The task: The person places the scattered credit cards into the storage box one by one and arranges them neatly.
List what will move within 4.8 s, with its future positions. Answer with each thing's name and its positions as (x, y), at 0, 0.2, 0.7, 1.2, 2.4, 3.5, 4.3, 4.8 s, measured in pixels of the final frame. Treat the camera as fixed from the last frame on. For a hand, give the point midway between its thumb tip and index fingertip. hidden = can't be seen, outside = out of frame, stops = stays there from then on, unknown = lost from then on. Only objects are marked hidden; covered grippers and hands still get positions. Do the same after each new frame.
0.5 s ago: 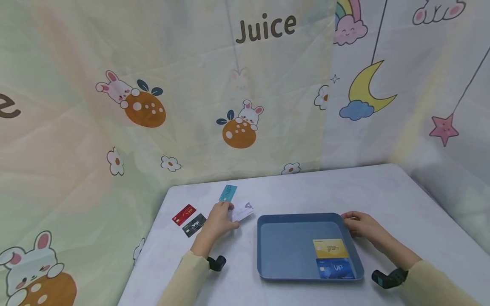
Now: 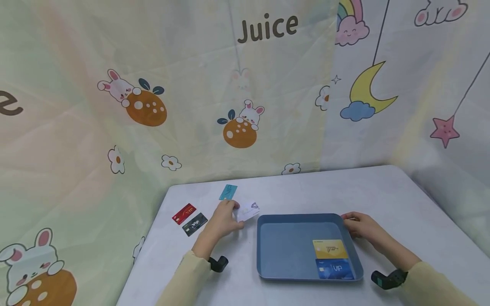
white card: (248, 212) (253, 213) (265, 218) (274, 224) (293, 229) (300, 232) (307, 230) (319, 231)
left hand: (244, 216) (248, 218) (259, 222) (268, 228) (289, 231) (297, 235) (305, 245) (319, 244)

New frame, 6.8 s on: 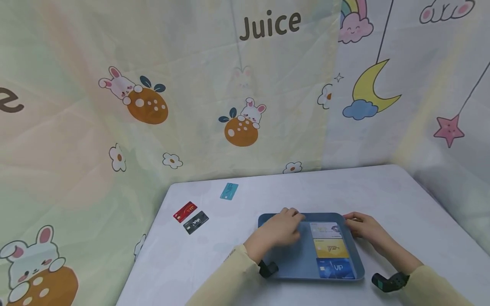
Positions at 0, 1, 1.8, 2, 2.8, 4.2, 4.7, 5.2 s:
black VIP card: (196, 223) (196, 223) (196, 223) (196, 223) (199, 221) (199, 222) (201, 221) (208, 220)
left hand: (304, 225) (262, 216) (229, 219) (223, 219) (201, 222) (193, 226) (192, 220) (198, 219)

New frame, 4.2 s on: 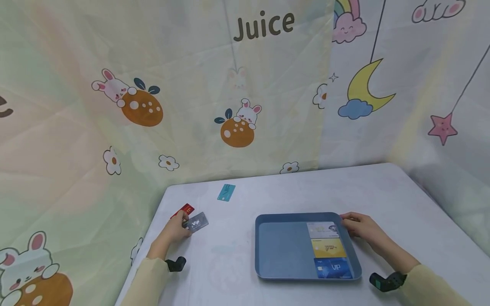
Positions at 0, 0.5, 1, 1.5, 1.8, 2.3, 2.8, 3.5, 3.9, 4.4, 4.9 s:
black VIP card: (196, 224) (198, 223) (205, 222) (213, 217) (219, 214) (234, 217) (244, 221) (263, 229) (270, 235) (274, 244) (279, 252)
left hand: (190, 228) (188, 223) (194, 221) (202, 215) (207, 212) (222, 215) (234, 218) (251, 224) (259, 228) (266, 235) (270, 243)

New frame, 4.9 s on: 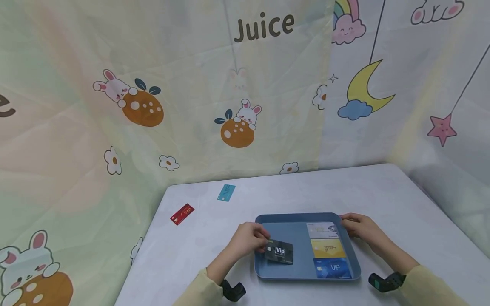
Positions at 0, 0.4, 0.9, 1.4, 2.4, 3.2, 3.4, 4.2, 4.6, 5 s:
black VIP card: (279, 252) (281, 257) (289, 264) (296, 267) stops
left hand: (270, 243) (272, 249) (279, 255) (283, 262) (286, 261) (279, 237) (275, 231) (242, 220) (229, 218) (218, 216)

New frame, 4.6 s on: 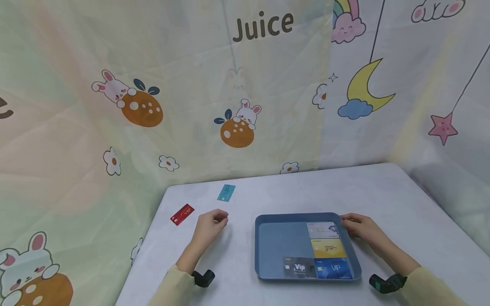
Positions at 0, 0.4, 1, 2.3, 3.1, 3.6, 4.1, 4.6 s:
left hand: (229, 219) (218, 216) (204, 218) (181, 220) (176, 224) stops

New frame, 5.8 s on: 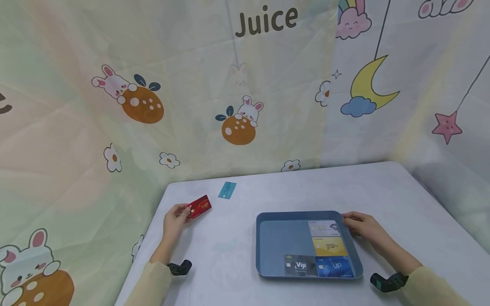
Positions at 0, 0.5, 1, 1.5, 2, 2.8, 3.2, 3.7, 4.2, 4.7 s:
red VIP card: (198, 207) (213, 203) (224, 204) (237, 212) (254, 218) (269, 228) (274, 233) (284, 238) (290, 242) (295, 243)
left hand: (189, 208) (201, 204) (213, 204) (226, 207) (243, 213) (263, 220) (271, 227) (276, 231) (280, 234) (286, 238)

